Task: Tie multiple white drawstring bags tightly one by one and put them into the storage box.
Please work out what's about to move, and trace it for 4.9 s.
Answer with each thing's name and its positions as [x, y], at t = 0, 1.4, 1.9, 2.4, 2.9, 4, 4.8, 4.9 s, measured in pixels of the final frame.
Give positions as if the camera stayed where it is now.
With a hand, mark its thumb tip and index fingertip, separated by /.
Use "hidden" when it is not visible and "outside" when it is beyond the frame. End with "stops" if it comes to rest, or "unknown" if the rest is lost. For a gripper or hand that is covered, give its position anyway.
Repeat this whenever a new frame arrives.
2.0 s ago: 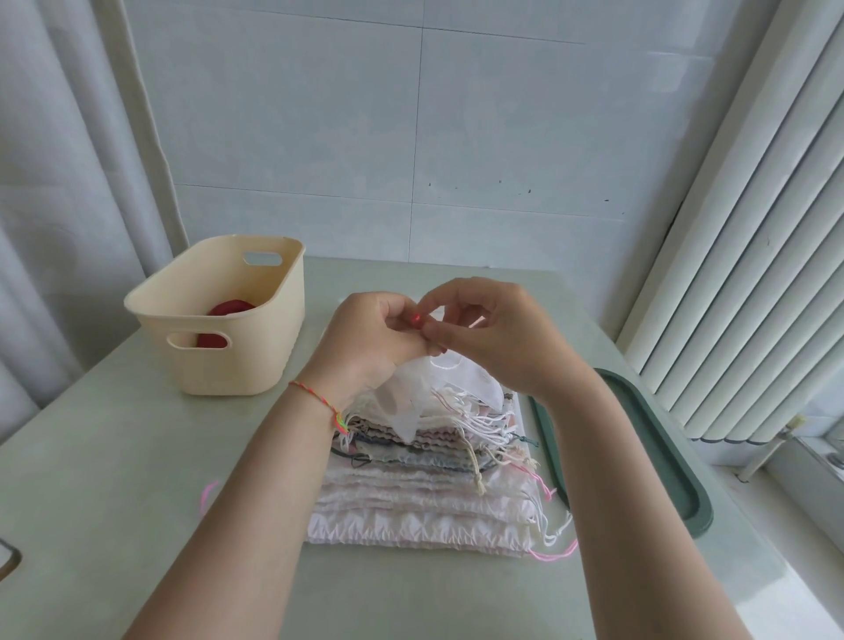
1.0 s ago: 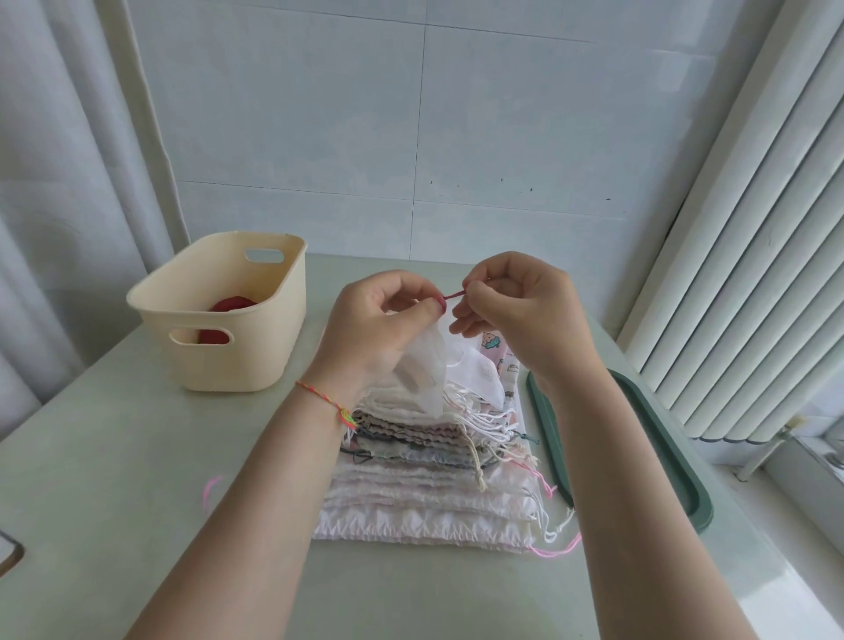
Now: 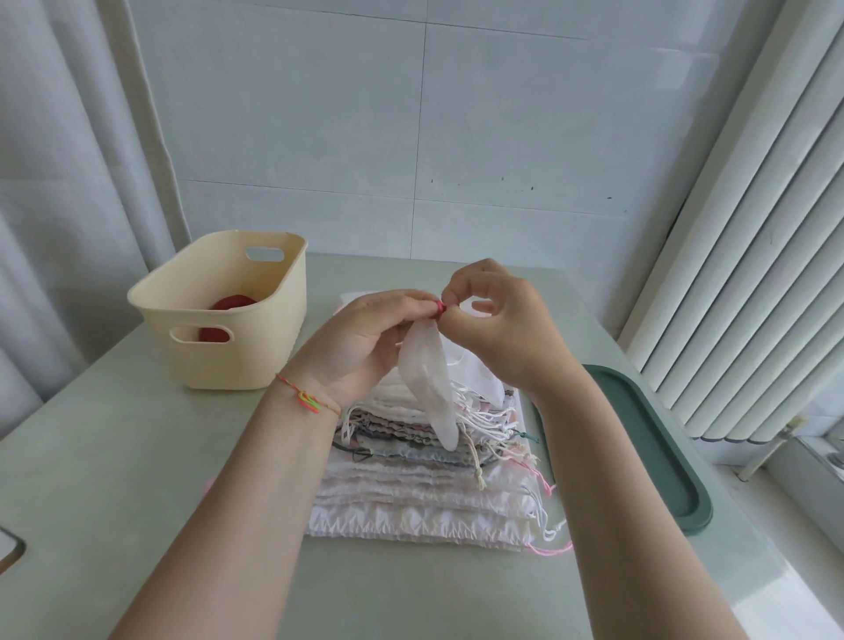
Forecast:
white mesh bag with red drawstring: [429, 376] [418, 387] [297, 252] [271, 277] [246, 301] stops
white mesh bag with white drawstring: hidden hidden [405, 351] [405, 351] [405, 351] [421, 363] [450, 392] [442, 389]
left hand: [443, 311]/[449, 313] [439, 336]/[446, 327] [268, 234]/[267, 228] [276, 277]/[297, 278] [414, 350]/[421, 345] [445, 321]/[425, 346] [465, 326]/[479, 347] [457, 320]/[469, 338]
right hand: [433, 310]/[440, 314] [469, 304]/[475, 297] [334, 258]/[329, 242] [370, 281]/[352, 295] [444, 366]/[434, 346] [504, 250]/[486, 273] [531, 243]/[506, 265] [532, 246]/[507, 267]

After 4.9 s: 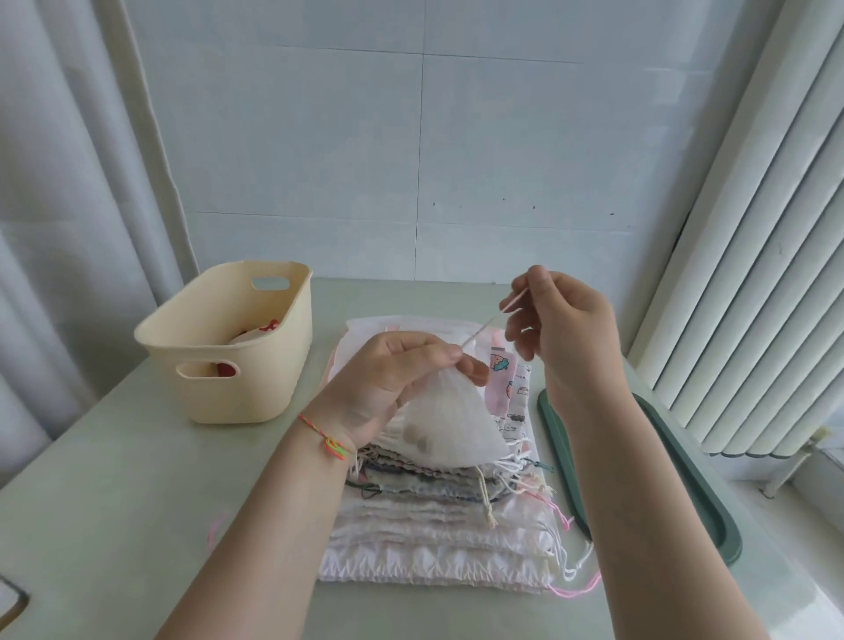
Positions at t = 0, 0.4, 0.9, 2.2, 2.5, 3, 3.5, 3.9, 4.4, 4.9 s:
white mesh bag with white drawstring: [450, 420] [419, 413] [422, 390] [406, 411] [399, 423] [390, 427] [400, 416] [441, 393] [431, 414] [433, 388]
left hand: [463, 352]/[476, 370] [436, 335]/[441, 363] [428, 319]/[445, 316] [433, 341]/[441, 349] [439, 351]/[441, 364] [435, 359]/[442, 362] [431, 348]/[434, 368] [442, 328]/[447, 326] [447, 355]/[454, 351] [426, 330]/[436, 331]
right hand: [536, 272]/[512, 295] [465, 331]/[436, 324] [447, 328]/[432, 341] [438, 352]/[445, 366] [451, 345]/[458, 347] [465, 337]/[445, 336] [449, 335]/[445, 340] [443, 327]/[444, 335] [451, 336]/[450, 342] [425, 331]/[432, 334]

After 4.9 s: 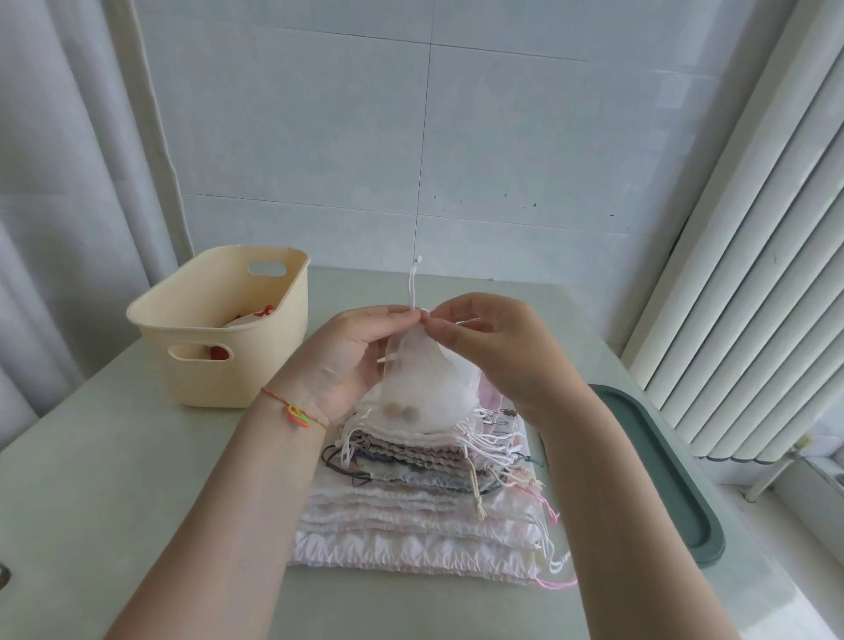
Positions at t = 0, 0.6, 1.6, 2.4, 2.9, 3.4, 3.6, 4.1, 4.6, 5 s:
white mesh bag with white drawstring: [429, 380] [423, 381] [418, 389] [416, 411] [415, 383] [422, 379] [423, 380] [440, 385] [427, 385] [420, 393]
left hand: [424, 320]/[434, 322] [456, 320]/[449, 315] [429, 311]/[426, 306] [465, 376]/[457, 361] [437, 320]/[438, 311] [425, 311]/[432, 311] [428, 314]/[438, 314] [436, 321]/[448, 324] [429, 316]/[443, 338] [440, 337]/[446, 328]
right hand: [423, 321]/[429, 325] [451, 326]/[454, 335] [428, 326]/[430, 338] [443, 329]/[447, 344] [455, 308]/[461, 330] [431, 319]/[436, 321] [435, 318]/[436, 321] [436, 321]/[440, 326] [441, 322]/[433, 315] [450, 331]/[446, 326]

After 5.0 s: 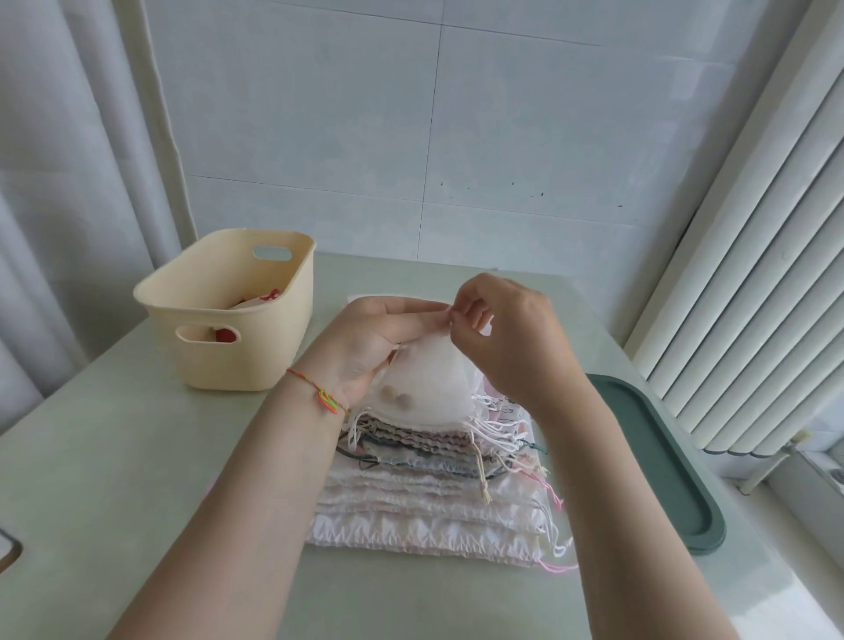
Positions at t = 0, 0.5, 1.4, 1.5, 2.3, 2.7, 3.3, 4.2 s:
white mesh bag with white drawstring: [427, 379] [424, 394] [239, 260] [239, 297] stops
white mesh bag with white drawstring: hidden hidden [416, 359] [416, 359] [416, 359] [426, 368] [418, 352] [400, 390]
left hand: [450, 322]/[456, 314] [455, 340]/[453, 338] [184, 260]/[206, 238] [178, 264]/[211, 249] [422, 374]/[412, 384] [417, 383]/[415, 375] [417, 288]/[416, 285] [453, 323]/[453, 345]
right hand: [460, 316]/[456, 312] [477, 321]/[488, 319] [295, 272]/[274, 228] [315, 278]/[289, 260] [425, 383]/[435, 381] [461, 364]/[452, 368] [461, 307]/[467, 303] [536, 284]/[516, 270]

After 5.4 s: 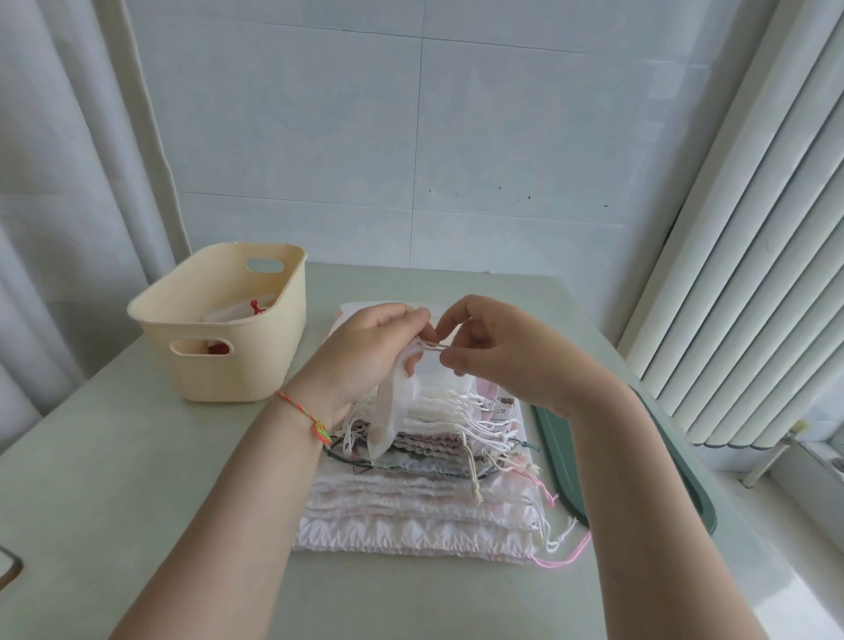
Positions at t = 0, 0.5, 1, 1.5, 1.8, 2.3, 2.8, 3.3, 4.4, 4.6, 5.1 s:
white mesh bag with white drawstring: [393, 400] [447, 377] [422, 382] [410, 371] [414, 378] [396, 399] [385, 399] [406, 389] [415, 382] [416, 381] [430, 392]
left hand: [425, 309]/[435, 344] [429, 307]/[444, 310] [440, 317]/[450, 323] [410, 300]/[424, 311] [423, 309]/[432, 319] [433, 331]/[431, 339] [429, 334]/[422, 329] [426, 329]/[422, 318] [434, 317]/[440, 316] [424, 311]/[425, 313] [427, 319]/[434, 326]
right hand: [442, 353]/[438, 339] [439, 306]/[447, 313] [448, 316]/[445, 320] [445, 296]/[441, 283] [429, 313]/[435, 322] [435, 332]/[437, 348] [423, 334]/[429, 344] [428, 326]/[438, 338] [454, 294]/[454, 306] [451, 294]/[459, 286] [426, 325]/[436, 330]

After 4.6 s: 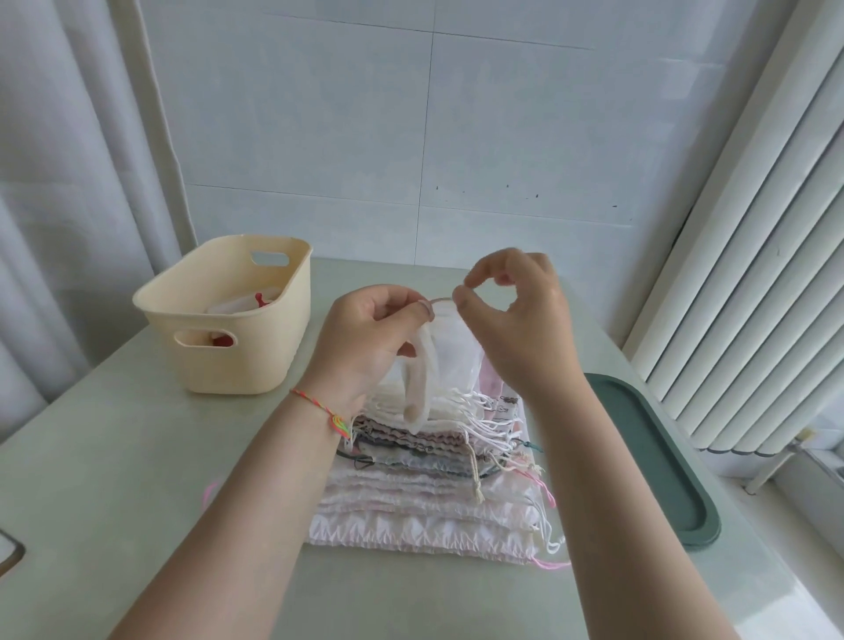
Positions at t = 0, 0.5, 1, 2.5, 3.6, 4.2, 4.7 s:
white mesh bag with white drawstring: [419, 377] [434, 389] [426, 388] [410, 390] [283, 246] [248, 303] [248, 303]
left hand: [430, 308]/[430, 309] [432, 315]/[439, 322] [427, 310]/[442, 319] [437, 332]/[439, 328] [192, 254]/[201, 242] [331, 337]/[362, 339] [386, 393]/[401, 383]
right hand: [457, 291]/[465, 282] [432, 321]/[442, 326] [427, 313]/[435, 320] [453, 321]/[464, 318] [271, 265]/[296, 255] [396, 329]/[387, 337] [440, 397]/[436, 394]

